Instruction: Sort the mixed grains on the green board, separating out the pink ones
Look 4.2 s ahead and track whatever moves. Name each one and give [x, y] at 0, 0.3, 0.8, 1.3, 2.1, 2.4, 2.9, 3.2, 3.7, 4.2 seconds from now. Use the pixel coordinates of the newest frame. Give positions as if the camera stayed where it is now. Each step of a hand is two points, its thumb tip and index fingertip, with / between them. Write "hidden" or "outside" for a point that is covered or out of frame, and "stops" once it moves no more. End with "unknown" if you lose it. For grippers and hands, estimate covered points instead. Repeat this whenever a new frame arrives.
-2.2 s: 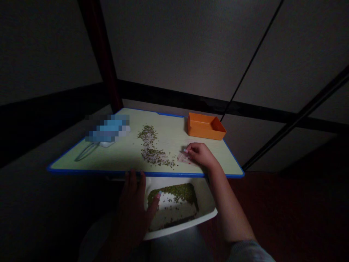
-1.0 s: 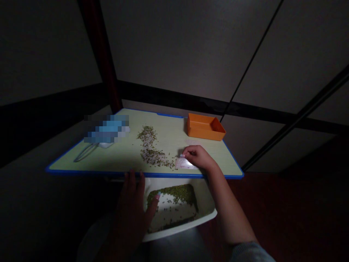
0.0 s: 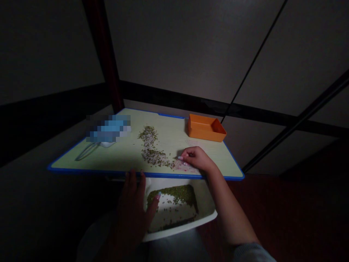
translucent pink plastic scraper: [183, 165] [183, 164] [181, 166] [181, 169] [173, 165] [173, 167] [186, 158] [186, 156] [186, 155] [177, 149]
right hand: [180, 159]/[183, 162] [180, 158]/[182, 161] [177, 159]/[179, 161] [176, 161]/[178, 164] [172, 158]/[171, 160] [172, 160]/[170, 162] [186, 152]/[186, 155] [188, 150]/[191, 154] [189, 149]/[191, 153] [180, 144]/[181, 146]

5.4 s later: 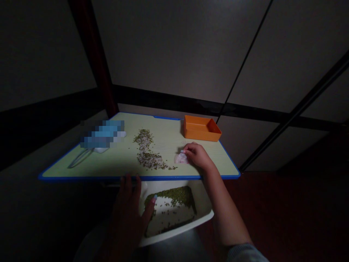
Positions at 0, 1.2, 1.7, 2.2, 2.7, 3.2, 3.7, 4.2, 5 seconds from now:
translucent pink plastic scraper: [182, 158] [181, 163] [183, 170] [183, 169] [182, 170] [180, 167] [180, 160] [181, 165] [183, 167]
left hand: [150, 198]/[139, 177] [150, 198]/[139, 177] [150, 198]/[139, 177] [150, 199]/[138, 177] [117, 144]/[103, 129] [123, 137]/[117, 123] [150, 192]/[139, 172] stops
right hand: [183, 151]/[182, 154] [180, 156]/[181, 158] [178, 164]/[182, 165] [177, 163]/[180, 164] [176, 163]/[180, 164] [177, 161]/[179, 162] [179, 154]/[180, 155] [178, 158]/[180, 159] [178, 161]/[179, 162]

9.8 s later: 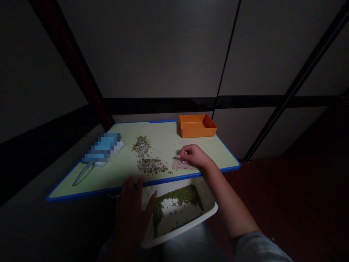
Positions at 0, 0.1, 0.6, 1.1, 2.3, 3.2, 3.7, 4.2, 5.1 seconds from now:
translucent pink plastic scraper: [181, 164] [181, 165] [184, 168] [180, 167] [182, 170] [177, 167] [177, 167] [177, 170] [176, 169]
right hand: [177, 158]/[183, 159] [177, 158]/[183, 160] [177, 162]/[182, 163] [175, 161]/[181, 162] [175, 163]/[180, 164] [173, 161]/[179, 163] [174, 160]/[180, 162] [172, 163]/[179, 164] [172, 163]/[179, 164]

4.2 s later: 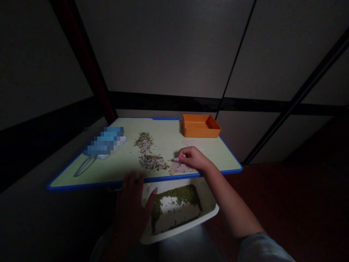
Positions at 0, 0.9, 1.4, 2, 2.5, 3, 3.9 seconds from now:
translucent pink plastic scraper: [179, 168] [178, 167] [179, 165] [176, 165] [176, 167] [175, 169] [177, 161]
right hand: [175, 161]/[181, 162] [174, 161]/[182, 163] [177, 158]/[182, 161] [174, 159]/[179, 162] [173, 160]/[178, 163] [172, 162]/[177, 164] [178, 155]/[182, 159]

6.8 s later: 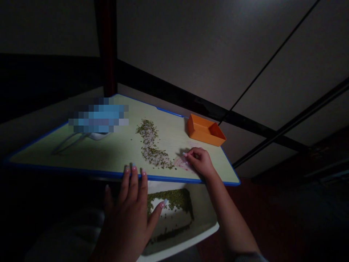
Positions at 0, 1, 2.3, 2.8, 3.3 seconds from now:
translucent pink plastic scraper: [182, 162] [182, 163] [181, 158] [187, 155] [180, 154]
right hand: [184, 155]/[187, 160] [185, 154]/[188, 160] [184, 151]/[186, 155] [191, 148]/[192, 153] [184, 148]/[185, 153]

